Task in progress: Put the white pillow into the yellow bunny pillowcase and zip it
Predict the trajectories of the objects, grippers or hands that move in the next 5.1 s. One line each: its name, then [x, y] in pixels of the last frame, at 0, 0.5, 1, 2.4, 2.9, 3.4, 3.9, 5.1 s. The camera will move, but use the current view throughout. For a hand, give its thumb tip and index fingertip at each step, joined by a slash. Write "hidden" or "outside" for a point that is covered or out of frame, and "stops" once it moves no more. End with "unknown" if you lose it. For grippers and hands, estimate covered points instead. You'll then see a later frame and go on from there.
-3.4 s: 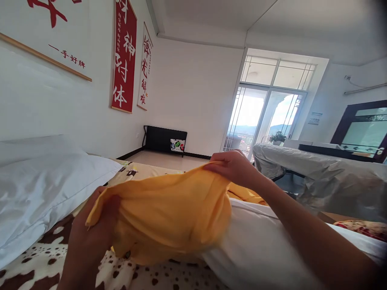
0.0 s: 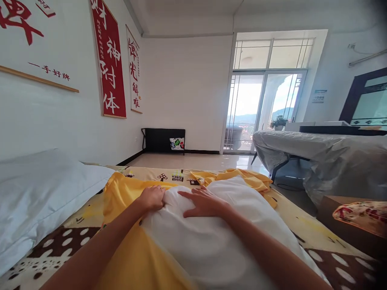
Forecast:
yellow bunny pillowcase: [133, 230] [129, 232] [135, 232] [137, 272] [143, 281] [145, 281] [124, 261] [129, 237]
white pillow: [218, 238] [230, 232] [234, 241] [220, 222] [223, 240] [231, 245] [226, 247] [233, 262]
left hand: [162, 199]/[164, 195] [177, 190]/[173, 188] [186, 199]/[188, 197] [209, 223]/[206, 232] [188, 256]/[182, 254] [191, 217]/[185, 219] [196, 256]/[192, 236] [196, 207]/[201, 200]
right hand: [182, 217]/[178, 192] [174, 231]/[166, 217] [182, 205]/[181, 204] [198, 232]/[191, 232] outside/[201, 278] [216, 285]/[199, 271] [193, 202]/[192, 189] [185, 223]/[184, 218]

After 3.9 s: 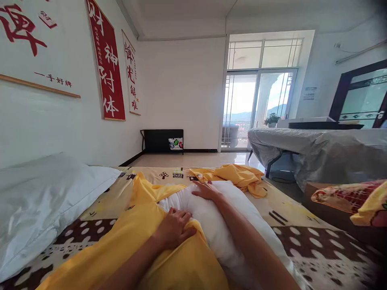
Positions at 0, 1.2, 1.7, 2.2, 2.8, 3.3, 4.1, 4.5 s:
yellow bunny pillowcase: [139, 238] [142, 220] [140, 215] [137, 216] [145, 219] [148, 197] [150, 196] [152, 200]
white pillow: [221, 226] [225, 232] [234, 241] [241, 247] [237, 247] [234, 225] [234, 224] [231, 221]
left hand: [196, 231]/[193, 218] [196, 194]/[199, 189] [199, 218]/[200, 212] [203, 240]/[202, 228] [147, 178]/[132, 180] [145, 160]/[128, 167] [136, 167]/[121, 173] [170, 166]/[166, 157]
right hand: [193, 192]/[192, 182] [186, 208]/[185, 205] [201, 176]/[196, 173] [189, 190]/[196, 195] [211, 194]/[218, 193] [220, 161]/[226, 165] [225, 151]/[237, 160] [222, 156]/[235, 165]

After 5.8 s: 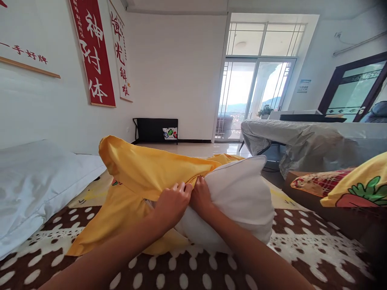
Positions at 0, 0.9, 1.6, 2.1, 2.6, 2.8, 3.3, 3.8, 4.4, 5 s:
yellow bunny pillowcase: [145, 184] [142, 180] [142, 189] [159, 138] [182, 167] [182, 167] [183, 170] [181, 168] [179, 168] [178, 173]
white pillow: [227, 201] [223, 209] [225, 209] [208, 177] [192, 207] [190, 213] [194, 210] [183, 206] [183, 194] [183, 194]
left hand: [180, 194]/[185, 193] [155, 192]/[158, 197] [183, 258]/[184, 232] [174, 174]/[181, 168] [151, 209]/[152, 198] [152, 183]/[153, 185] [173, 182]/[168, 180] unknown
right hand: [186, 185]/[184, 182] [195, 192]/[201, 185] [248, 193]/[241, 185] [222, 187]/[217, 188] [176, 234]/[166, 219] [201, 177]/[198, 173] [212, 184]/[213, 187] [204, 188]/[205, 176] [190, 199]/[183, 198] [208, 183]/[204, 179]

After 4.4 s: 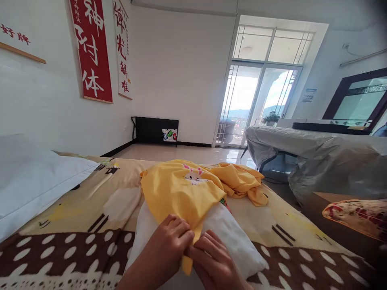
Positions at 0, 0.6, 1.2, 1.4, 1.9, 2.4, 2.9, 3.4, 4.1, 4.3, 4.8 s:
yellow bunny pillowcase: [181, 193] [179, 198] [179, 198] [181, 198] [186, 196] [183, 198] [179, 197] [185, 203] stops
left hand: [184, 239]/[197, 233] [179, 253]/[187, 244] [135, 226]/[141, 230] [131, 245]/[134, 244] [160, 203]/[161, 202] [164, 204]/[163, 203] [167, 207]/[164, 211] [162, 207]/[153, 218] [160, 204]/[151, 216] [160, 206]/[154, 217] [143, 214]/[128, 228]
right hand: [197, 252]/[186, 251] [217, 209]/[211, 201] [219, 213]/[212, 211] [220, 217]/[211, 204] [240, 211]/[233, 197] [240, 233]/[233, 237] [217, 210]/[216, 214] [226, 207]/[233, 220] [234, 208]/[242, 219] [233, 208]/[244, 220] [235, 209]/[246, 219]

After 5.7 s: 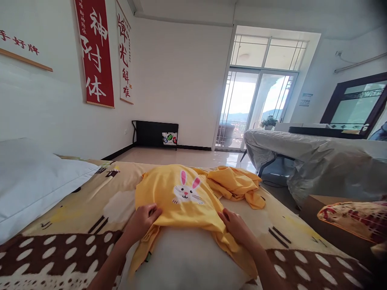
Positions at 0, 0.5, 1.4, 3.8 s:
yellow bunny pillowcase: [181, 203] [179, 215] [180, 210] [179, 173]
white pillow: [187, 259] [187, 259] [187, 259] [189, 221]
left hand: [164, 209]/[154, 219] [144, 236]/[135, 237] [144, 243]/[132, 253] [148, 147]/[146, 149]
right hand: [219, 210]/[223, 220] [217, 234]/[221, 242] [224, 261]/[224, 262] [225, 158]/[226, 162]

